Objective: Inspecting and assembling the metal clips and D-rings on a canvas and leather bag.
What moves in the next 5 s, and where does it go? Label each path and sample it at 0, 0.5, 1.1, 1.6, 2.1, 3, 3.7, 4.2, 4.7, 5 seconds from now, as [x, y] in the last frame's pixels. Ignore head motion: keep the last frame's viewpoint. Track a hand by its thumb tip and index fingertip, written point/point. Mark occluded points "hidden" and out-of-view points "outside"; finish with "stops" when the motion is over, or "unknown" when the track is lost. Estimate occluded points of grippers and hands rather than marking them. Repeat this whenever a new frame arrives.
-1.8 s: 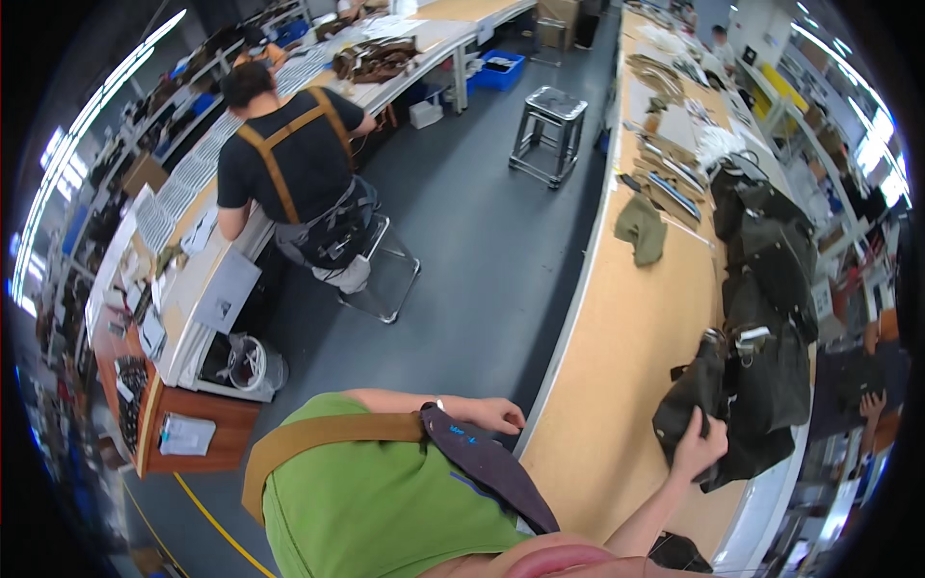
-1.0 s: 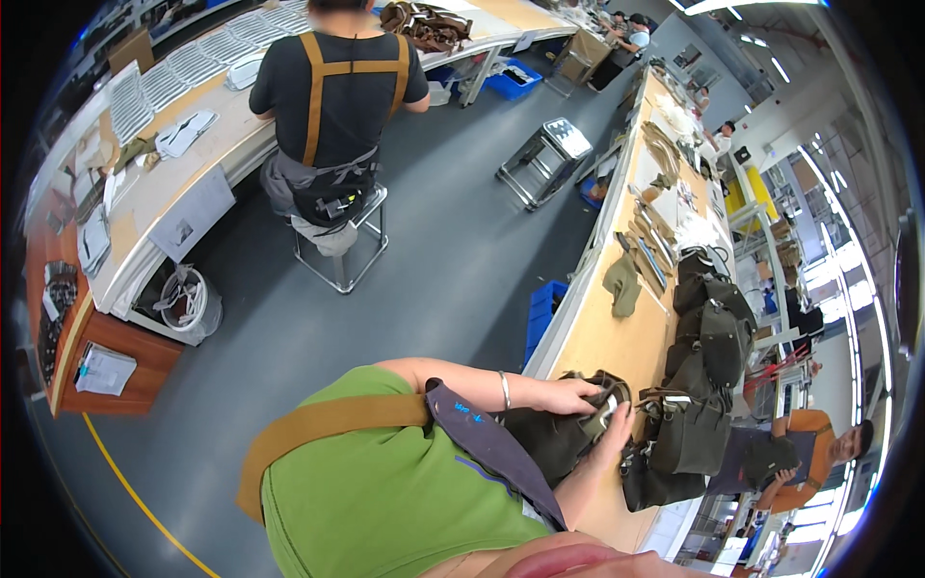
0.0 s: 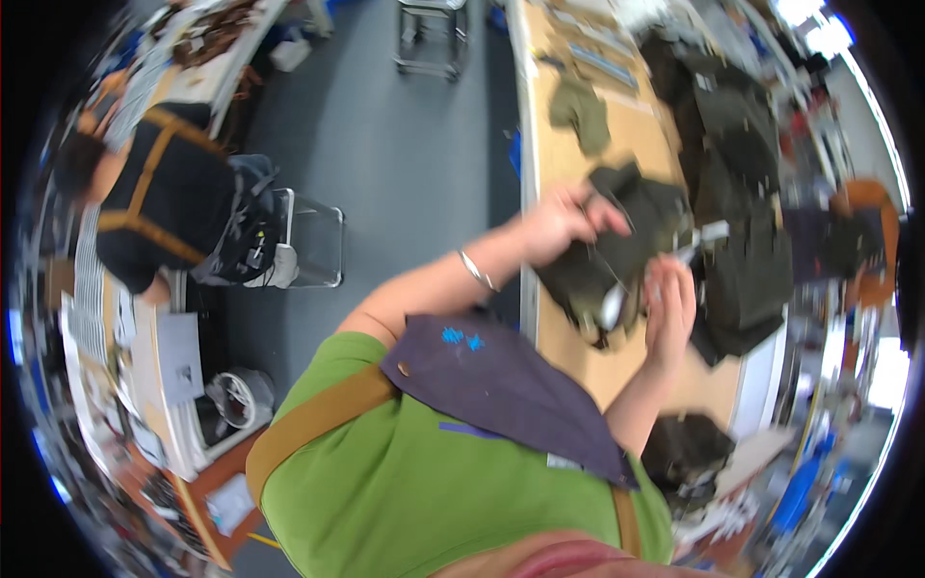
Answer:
olive canvas bag with leather trim and pale lining: [614, 249] [601, 223] [601, 228] [597, 224] stops
left hand: [591, 236]/[592, 223] [570, 200]/[578, 197] [555, 197]/[570, 171] [521, 174]/[524, 183] [412, 201]/[401, 169] outside/[348, 28] outside/[621, 17] [299, 115]/[296, 129] [335, 114]/[316, 107] [511, 174]/[521, 164]
right hand: [665, 276]/[657, 258] [594, 249]/[602, 232] [588, 284]/[590, 277] [584, 277]/[581, 263] [579, 246]/[557, 229] [591, 241]/[576, 225] unknown

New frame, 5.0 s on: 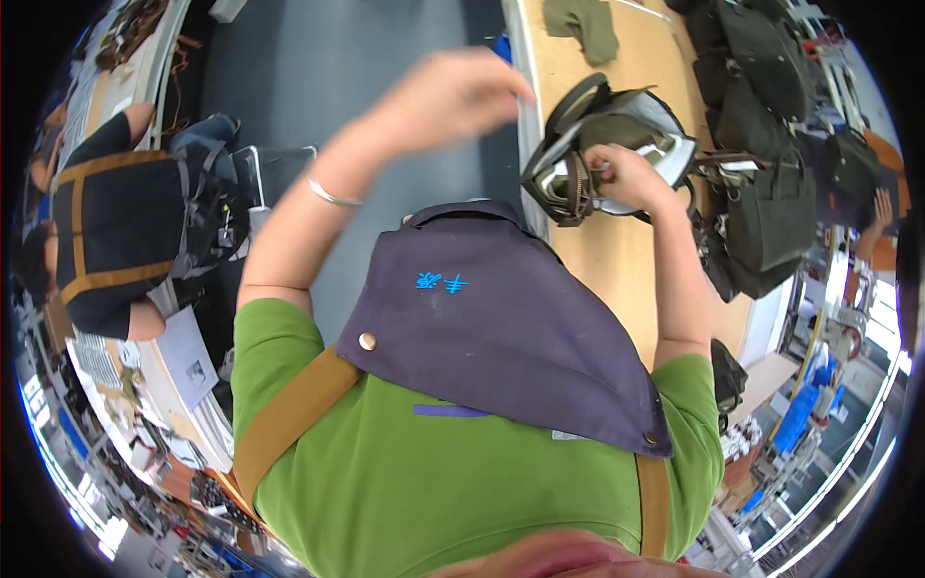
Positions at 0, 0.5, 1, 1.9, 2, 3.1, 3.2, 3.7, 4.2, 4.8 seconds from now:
olive canvas bag with leather trim and pale lining: [608, 155] [613, 152] [614, 155] [608, 152] [608, 153] [593, 184] [593, 188] [588, 187] stops
left hand: [511, 111]/[524, 97] [562, 165]/[572, 157] [573, 170]/[567, 156] [590, 215]/[596, 204] [575, 217]/[578, 205] [607, 193]/[603, 174] [607, 201]/[606, 180] [599, 200]/[600, 183] [613, 186]/[613, 169] [609, 180]/[603, 166]
right hand: [602, 187]/[590, 164] [607, 166]/[611, 159] [607, 165]/[619, 169] [604, 171]/[603, 168] [600, 173]/[597, 168] [621, 172]/[621, 167] [624, 181]/[625, 177] [624, 188]/[613, 176] [635, 165]/[628, 159] [642, 168]/[624, 160]

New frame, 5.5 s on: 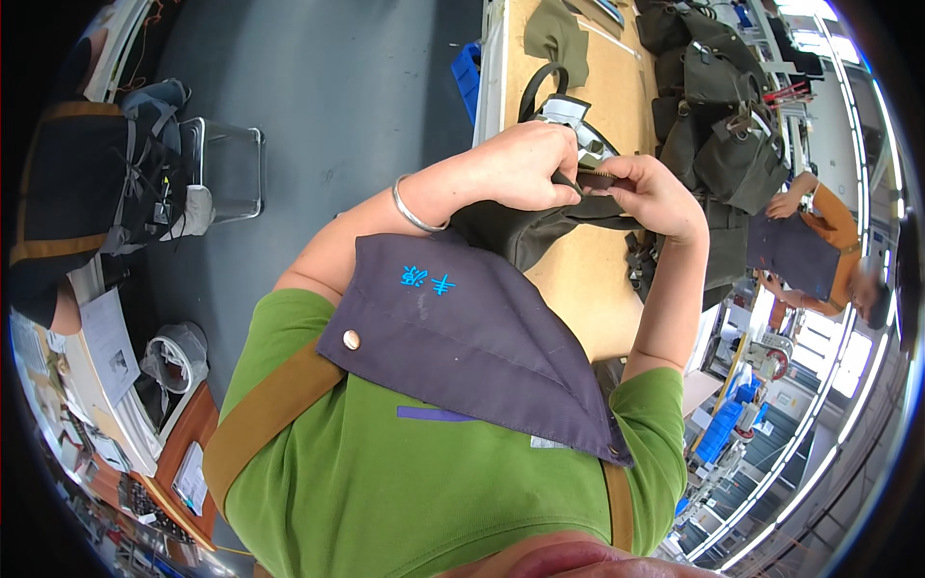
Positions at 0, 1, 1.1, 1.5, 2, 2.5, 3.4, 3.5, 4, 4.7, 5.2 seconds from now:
olive canvas bag with leather trim and pale lining: [549, 198] [548, 199] [547, 198] [546, 200] [547, 202] [537, 203] [529, 191] [530, 186] [531, 184] [540, 191] [542, 192]
left hand: [567, 197]/[558, 184] [568, 196]/[556, 185] [567, 197]/[555, 185] [568, 199]/[555, 187] [567, 201]/[556, 189] [556, 210]/[547, 185] [564, 185]/[560, 174] [565, 175]/[561, 161] [582, 140]/[570, 142] [588, 153]/[585, 155] [592, 156]/[584, 159]
right hand: [602, 193]/[587, 185] [604, 204]/[589, 190] [592, 215]/[584, 195] [591, 210]/[584, 197] [590, 214]/[588, 200] [590, 212]/[584, 198] [585, 193]/[590, 158] [590, 179]/[605, 149] [597, 175]/[605, 175] [599, 180]/[604, 181] [597, 179]/[601, 173]

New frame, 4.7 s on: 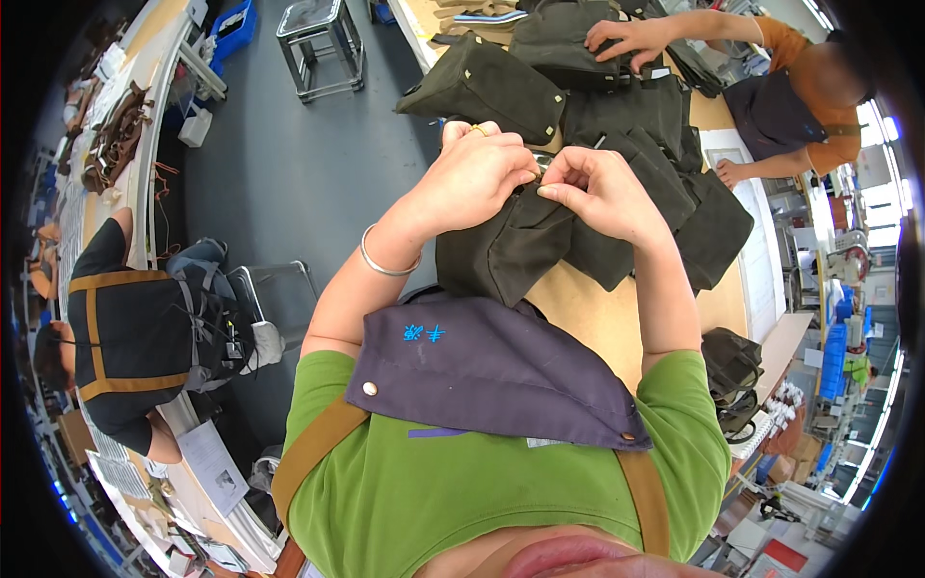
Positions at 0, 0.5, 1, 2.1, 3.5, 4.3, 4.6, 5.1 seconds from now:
olive canvas bag with leather trim and pale lining: [503, 228] [505, 228] [502, 230] [501, 225] [490, 197] [543, 69] [555, 177] [562, 199]
dark olive canvas bag: [622, 220] [622, 220] [622, 220] [622, 220] [596, 208] hidden hidden hidden
left hand: [524, 176]/[525, 179] [528, 177]/[525, 183] [528, 166]/[520, 158] [544, 212]/[531, 213] [456, 212]/[456, 209] [606, 147]/[614, 145] [532, 254]/[527, 253] [541, 210]/[551, 207]
right hand: [547, 193]/[554, 191] [546, 192]/[550, 185] [556, 200]/[562, 196] [553, 199]/[561, 188] [646, 197]/[671, 187] [574, 234]/[640, 173] [551, 279]/[559, 265] [571, 246]/[573, 242]

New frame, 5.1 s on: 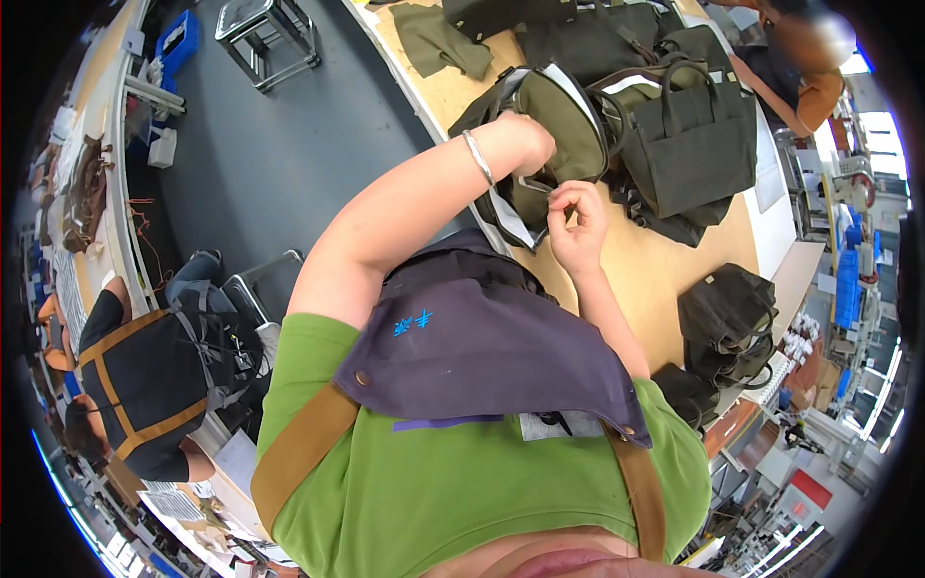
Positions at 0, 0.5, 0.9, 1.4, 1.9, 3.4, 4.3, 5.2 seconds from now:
olive canvas bag with leather trim and pale lining: [538, 152] [536, 149] [536, 162] [507, 189] stops
left hand: [517, 166]/[529, 159] [525, 221]/[536, 189] [517, 181]/[514, 182] [495, 192]/[491, 178] [494, 191]/[484, 170] [502, 188]/[491, 179] [504, 175]/[491, 163] [511, 160]/[492, 161]
right hand: [554, 204]/[555, 201] [535, 199]/[539, 198] [550, 188]/[552, 188] [528, 189]/[521, 186] [537, 190]/[524, 188] [529, 210]/[525, 199] [531, 170]/[532, 153] [536, 159]/[530, 158]

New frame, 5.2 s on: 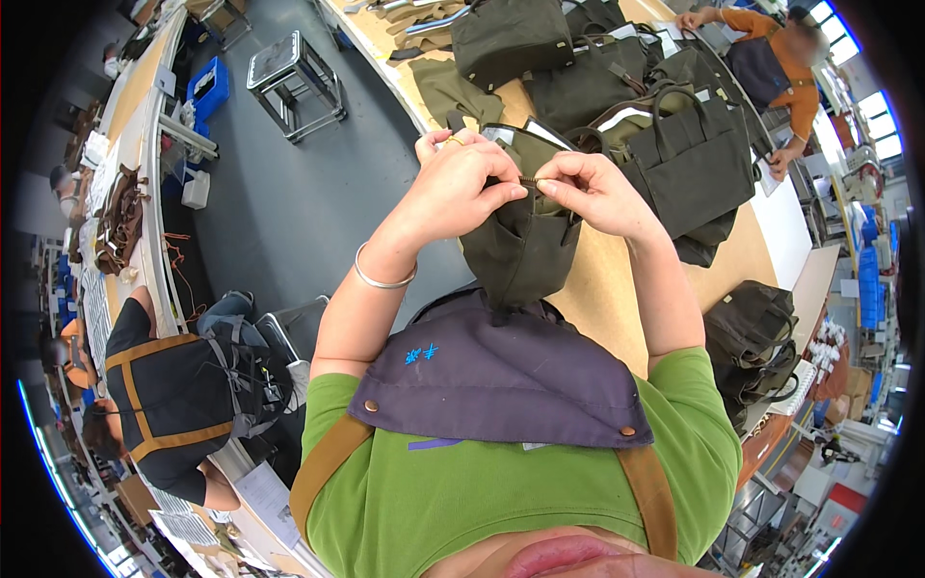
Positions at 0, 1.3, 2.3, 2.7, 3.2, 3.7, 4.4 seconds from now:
left hand: [518, 191]/[502, 193] [510, 197]/[510, 189] [508, 202]/[507, 193] [498, 194]/[490, 185] [499, 215]/[511, 198] [515, 232]/[519, 217] [511, 221]/[512, 209]
right hand: [540, 189]/[535, 189] [538, 190]/[549, 176] [515, 229]/[530, 216] [535, 250]/[551, 213] [540, 248]/[556, 225] [548, 215]/[552, 220] [541, 210]/[537, 205]

